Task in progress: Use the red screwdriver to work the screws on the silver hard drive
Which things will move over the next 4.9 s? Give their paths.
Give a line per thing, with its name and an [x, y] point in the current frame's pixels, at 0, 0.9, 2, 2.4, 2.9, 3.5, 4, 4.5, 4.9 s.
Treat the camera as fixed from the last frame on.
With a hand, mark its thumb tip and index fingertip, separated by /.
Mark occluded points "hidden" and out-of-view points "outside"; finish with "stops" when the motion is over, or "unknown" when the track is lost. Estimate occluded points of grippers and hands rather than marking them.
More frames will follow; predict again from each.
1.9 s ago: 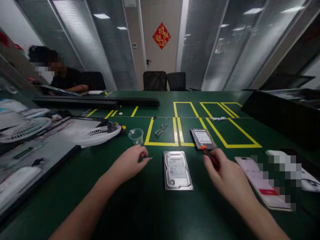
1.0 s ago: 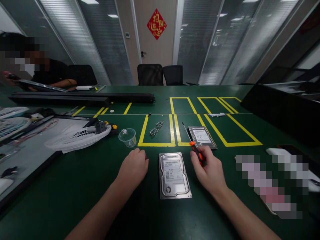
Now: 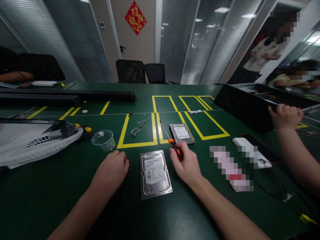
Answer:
red and black screwdriver: [173, 143] [168, 141] [164, 144] stops
left hand: [128, 160]/[126, 164] [141, 149]/[139, 150] [141, 153]/[144, 155] [145, 157]/[145, 158] [144, 158]/[145, 160] [144, 160]/[143, 159] stops
right hand: [172, 150]/[173, 151] [167, 147]/[168, 150] [163, 149]/[163, 152] [163, 149]/[165, 154] stops

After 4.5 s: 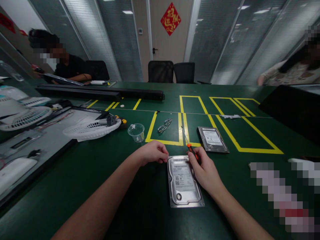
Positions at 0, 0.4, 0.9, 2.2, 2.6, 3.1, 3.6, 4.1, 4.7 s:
red and black screwdriver: [190, 147] [190, 147] [190, 147] [202, 143] [206, 136] [190, 129] [183, 135] stops
left hand: [169, 159]/[168, 156] [170, 158]/[168, 157] [170, 157]/[168, 157] [185, 178]/[184, 179] outside outside outside outside outside
right hand: [189, 152]/[191, 157] [189, 152]/[191, 157] [189, 152]/[192, 157] [199, 149]/[203, 152] [205, 140]/[212, 136] [184, 126]/[189, 118] [178, 131]/[182, 130] stops

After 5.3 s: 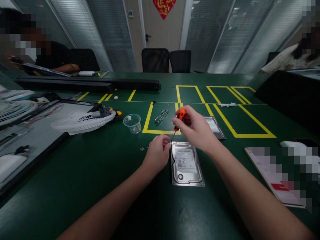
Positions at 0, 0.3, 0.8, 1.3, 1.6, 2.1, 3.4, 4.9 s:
right hand: [173, 121]/[176, 118] [173, 120]/[176, 118] [172, 121]/[175, 117] [178, 118]/[172, 110] [177, 119]/[170, 109] [173, 117]/[170, 111] [175, 115]/[171, 111] [175, 116]/[175, 113]

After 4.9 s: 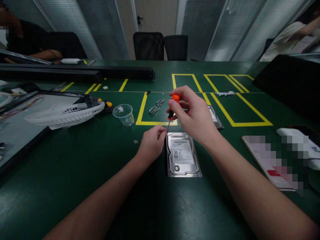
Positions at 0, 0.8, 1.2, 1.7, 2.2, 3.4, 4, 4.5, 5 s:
right hand: [169, 102]/[170, 99] [168, 103]/[168, 99] [169, 103]/[168, 99] [173, 97]/[174, 93] [172, 98]/[173, 94] [173, 99]/[173, 95] [171, 101]/[171, 97] [170, 103]/[170, 98] [172, 102]/[168, 97]

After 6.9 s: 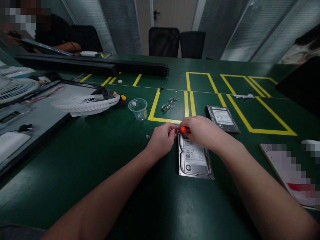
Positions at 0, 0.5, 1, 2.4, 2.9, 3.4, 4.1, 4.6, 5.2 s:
red and black screwdriver: [185, 129] [208, 109] [198, 111] [195, 114] [193, 112] [189, 108] [192, 107] stops
left hand: [173, 130]/[177, 131] [173, 131]/[178, 131] [174, 131]/[178, 131] [174, 132]/[179, 132] [176, 132]/[180, 132] [177, 131]/[180, 131] [187, 117]/[189, 115] [189, 121]/[186, 119] [190, 121]/[185, 121]
right hand: [186, 129]/[183, 132] [206, 89]/[201, 101] [214, 89]/[204, 103] [207, 92]/[198, 105] [204, 90]/[194, 101] [179, 93]/[195, 100] [184, 96]/[196, 101] [189, 109]/[189, 106] [195, 110]/[187, 107]

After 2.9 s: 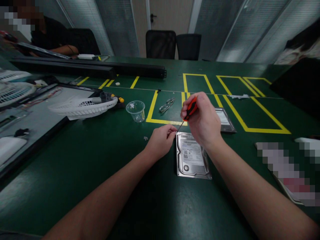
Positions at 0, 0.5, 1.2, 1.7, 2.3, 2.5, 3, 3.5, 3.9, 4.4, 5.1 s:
left hand: [174, 133]/[178, 133] [174, 132]/[178, 132] [184, 118]/[186, 117] [185, 123]/[183, 121] [186, 123]/[182, 122] [188, 122]/[184, 120] [187, 122]/[184, 120] [187, 138]/[178, 127] [185, 142]/[180, 131] stops
right hand: [198, 93]/[189, 103] [175, 95]/[191, 102] [180, 98]/[192, 103] [185, 111]/[185, 108] [191, 111]/[183, 109] [189, 111]/[185, 109] [186, 109]/[182, 103] [181, 107]/[190, 106] [179, 105]/[183, 106] [179, 104]/[174, 101] [186, 104]/[179, 106]

